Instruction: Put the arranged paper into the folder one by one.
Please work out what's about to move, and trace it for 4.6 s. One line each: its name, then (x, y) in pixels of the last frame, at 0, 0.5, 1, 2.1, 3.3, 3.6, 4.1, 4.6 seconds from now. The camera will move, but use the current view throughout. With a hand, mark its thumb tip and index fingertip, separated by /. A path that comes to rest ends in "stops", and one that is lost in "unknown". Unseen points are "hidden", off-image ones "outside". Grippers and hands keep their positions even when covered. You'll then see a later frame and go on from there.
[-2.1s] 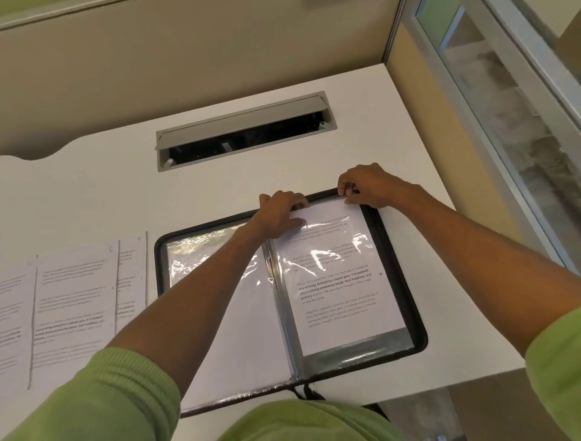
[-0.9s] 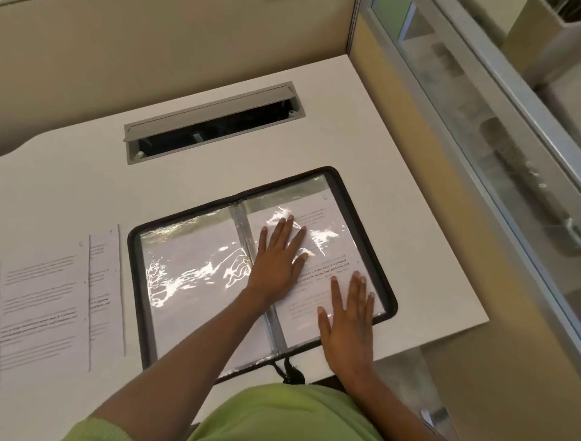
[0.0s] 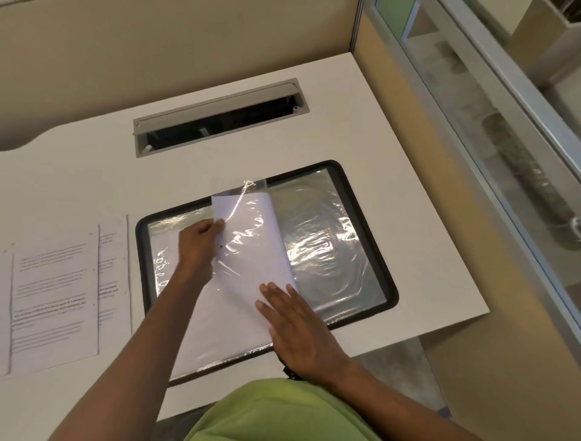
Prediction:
printed paper sheet: (250, 259) (211, 291) (207, 289) stops
printed paper sheet: (5, 314) (5, 314) (5, 314) (5, 314) (0, 309) (60, 292) (201, 271) (296, 246)
clear plastic sleeve: (250, 253) (211, 285) (205, 282) stops
left hand: (223, 223)/(225, 231) (161, 261)/(155, 265) (201, 270)/(190, 246) outside outside outside (138, 265)/(145, 259) (231, 235)/(233, 227)
right hand: (273, 324)/(260, 295) (248, 285)/(243, 257) (221, 298)/(229, 262) outside/(9, 291) outside (51, 299)/(46, 282) (209, 258)/(209, 244) (313, 230)/(310, 217)

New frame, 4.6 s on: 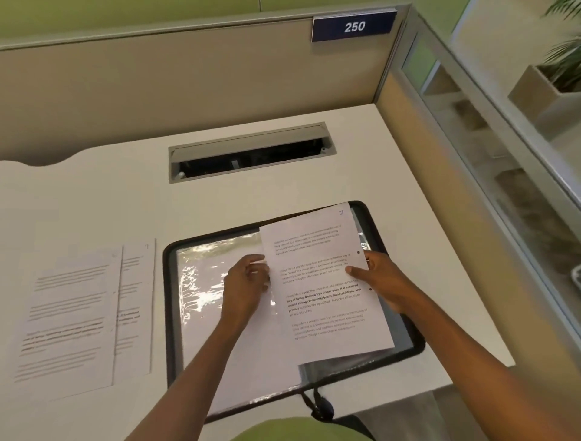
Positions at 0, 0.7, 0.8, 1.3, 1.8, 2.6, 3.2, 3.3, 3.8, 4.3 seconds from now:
printed paper sheet: (322, 282) (359, 280) (360, 279) (363, 269) (372, 245) (320, 147) (298, 146) (296, 148) (298, 147) (293, 144)
clear plastic sleeve: (350, 364) (316, 324) (315, 323) (318, 317) (327, 306) (352, 289) stops
left hand: (263, 268)/(265, 260) (294, 233)/(295, 226) (296, 231)/(296, 228) (303, 225)/(297, 223) (301, 226)/(305, 227) (309, 227)/(309, 227) (307, 220)/(308, 218) (306, 219)/(308, 218) (308, 223)/(309, 225) (308, 228)/(307, 228)
right hand: (346, 269)/(343, 256) (382, 266)/(377, 256) (383, 265)/(377, 255) (385, 254)/(380, 244) (395, 230)/(389, 220) (346, 129)/(338, 121) (318, 131)/(311, 127) (315, 134)/(308, 130) (310, 131)/(306, 128) (309, 125)/(304, 123)

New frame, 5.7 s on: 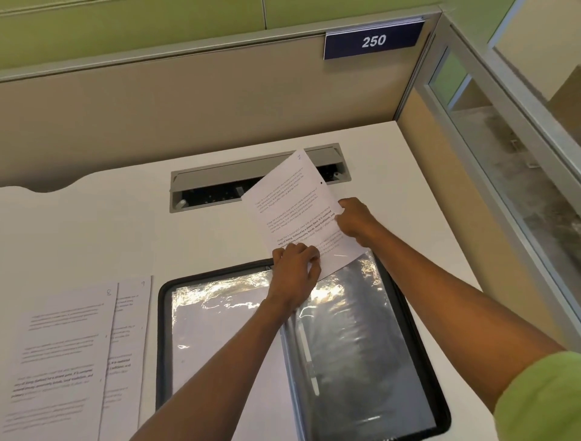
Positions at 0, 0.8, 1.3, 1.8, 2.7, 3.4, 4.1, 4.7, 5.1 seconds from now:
printed paper sheet: (304, 218) (302, 228) (316, 231) (325, 236) (327, 264) (331, 283) (341, 312) (345, 330) (346, 327)
left hand: (315, 261)/(317, 262) (355, 258)/(359, 261) (364, 250)/(370, 250) (328, 234)/(318, 220) (278, 246)/(275, 251) (282, 233)/(275, 234) (283, 243)/(286, 242) (296, 270)/(288, 264) (294, 268)/(291, 256)
right hand: (335, 216)/(334, 217) (346, 230)/(333, 226) (356, 244)/(359, 250) (352, 237)/(351, 233) (361, 243)/(366, 243) (356, 231)/(369, 231) (354, 235)/(351, 234) (358, 267)/(352, 249) (362, 263)/(358, 249)

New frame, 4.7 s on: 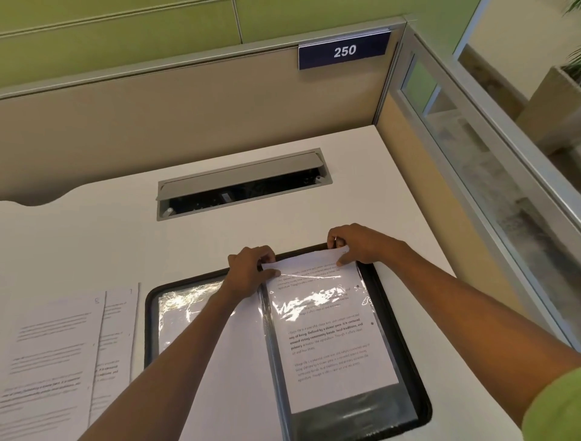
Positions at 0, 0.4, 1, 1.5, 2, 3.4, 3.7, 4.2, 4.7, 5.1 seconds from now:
printed paper sheet: (327, 327) (328, 325) (332, 329) (336, 335) (338, 342) (342, 354) (338, 354) (337, 353) (327, 356) (281, 337)
clear plastic sleeve: (334, 341) (334, 341) (337, 343) (339, 343) (341, 345) (342, 347) (337, 346) (336, 346) (326, 349) (280, 330)
left hand: (279, 271)/(272, 266) (277, 269)/(274, 258) (287, 275)/(279, 267) (291, 269)/(286, 268) (304, 271)/(298, 264) (315, 288)/(315, 265) (302, 314)/(298, 287) (309, 318)/(301, 290) (309, 317)/(300, 289) (255, 309)/(261, 318)
right hand: (339, 266)/(333, 249) (343, 262)/(339, 248) (342, 259)/(340, 247) (344, 258)/(350, 252) (344, 259)/(347, 258) (349, 257)/(347, 252) (321, 336)/(318, 301) (369, 411)/(383, 375) (350, 433)/(361, 376) outside/(287, 407)

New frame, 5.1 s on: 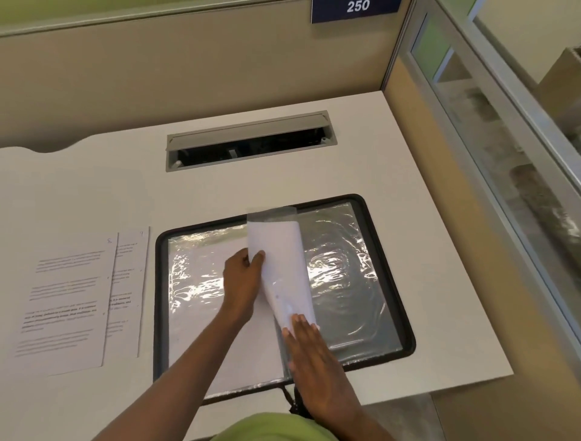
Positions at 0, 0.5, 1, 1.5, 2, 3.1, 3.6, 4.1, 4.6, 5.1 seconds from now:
printed paper sheet: (283, 273) (225, 316) stops
printed paper sheet: (62, 302) (62, 302) (62, 302) (62, 302) (62, 302) (59, 303) (155, 298) (284, 287) (361, 273) (366, 277)
clear plastic sleeve: (282, 266) (224, 309) stops
clear plastic sleeve: (347, 282) (347, 282) (347, 282) (347, 282) (347, 282) (347, 282) (347, 282) (347, 282) (304, 312) (308, 311)
left hand: (260, 248)/(264, 257) (189, 278)/(184, 294) (213, 292)/(205, 266) (156, 301)/(145, 274) (35, 317)/(29, 291) (8, 307)/outside (102, 293)/(107, 287) (234, 282)/(237, 279) (284, 240)/(284, 224) (294, 221)/(297, 214)
right hand: (294, 362)/(287, 328) (269, 305)/(267, 277) (239, 322)/(249, 287) (170, 315)/(182, 282) (89, 310)/(109, 279) (90, 300)/(91, 288) (190, 293)/(190, 281) (306, 275)/(305, 261) (384, 260)/(379, 249) (390, 265)/(385, 255)

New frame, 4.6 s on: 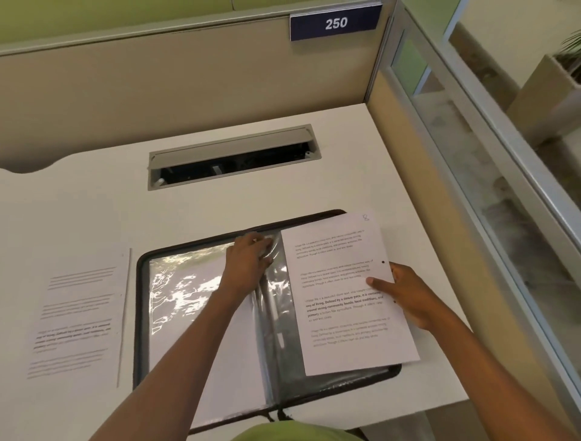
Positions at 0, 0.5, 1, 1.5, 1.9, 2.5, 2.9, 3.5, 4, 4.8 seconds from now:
printed paper sheet: (345, 293) (351, 296) (362, 286) (367, 232) (327, 153) (276, 156) (265, 173) (273, 198) (274, 205) (292, 205)
clear plastic sleeve: (290, 332) (294, 332) (302, 317) (323, 312) (325, 310) (322, 307) stops
left hand: (268, 259)/(269, 242) (278, 239)/(281, 232) (282, 239)/(281, 238) (278, 235)/(279, 238) (282, 240)/(280, 241) (280, 240)/(279, 237) (276, 231)/(277, 229) (309, 229)/(309, 227) (328, 224)/(332, 225) (254, 197)/(249, 197)
right hand: (367, 280)/(363, 268) (373, 284)/(369, 273) (386, 278)/(383, 265) (392, 231)/(392, 219) (358, 155)/(358, 142) (299, 142)/(295, 130) (281, 159)/(278, 151) (303, 186)/(297, 182) (304, 188)/(299, 186) (327, 214)/(322, 207)

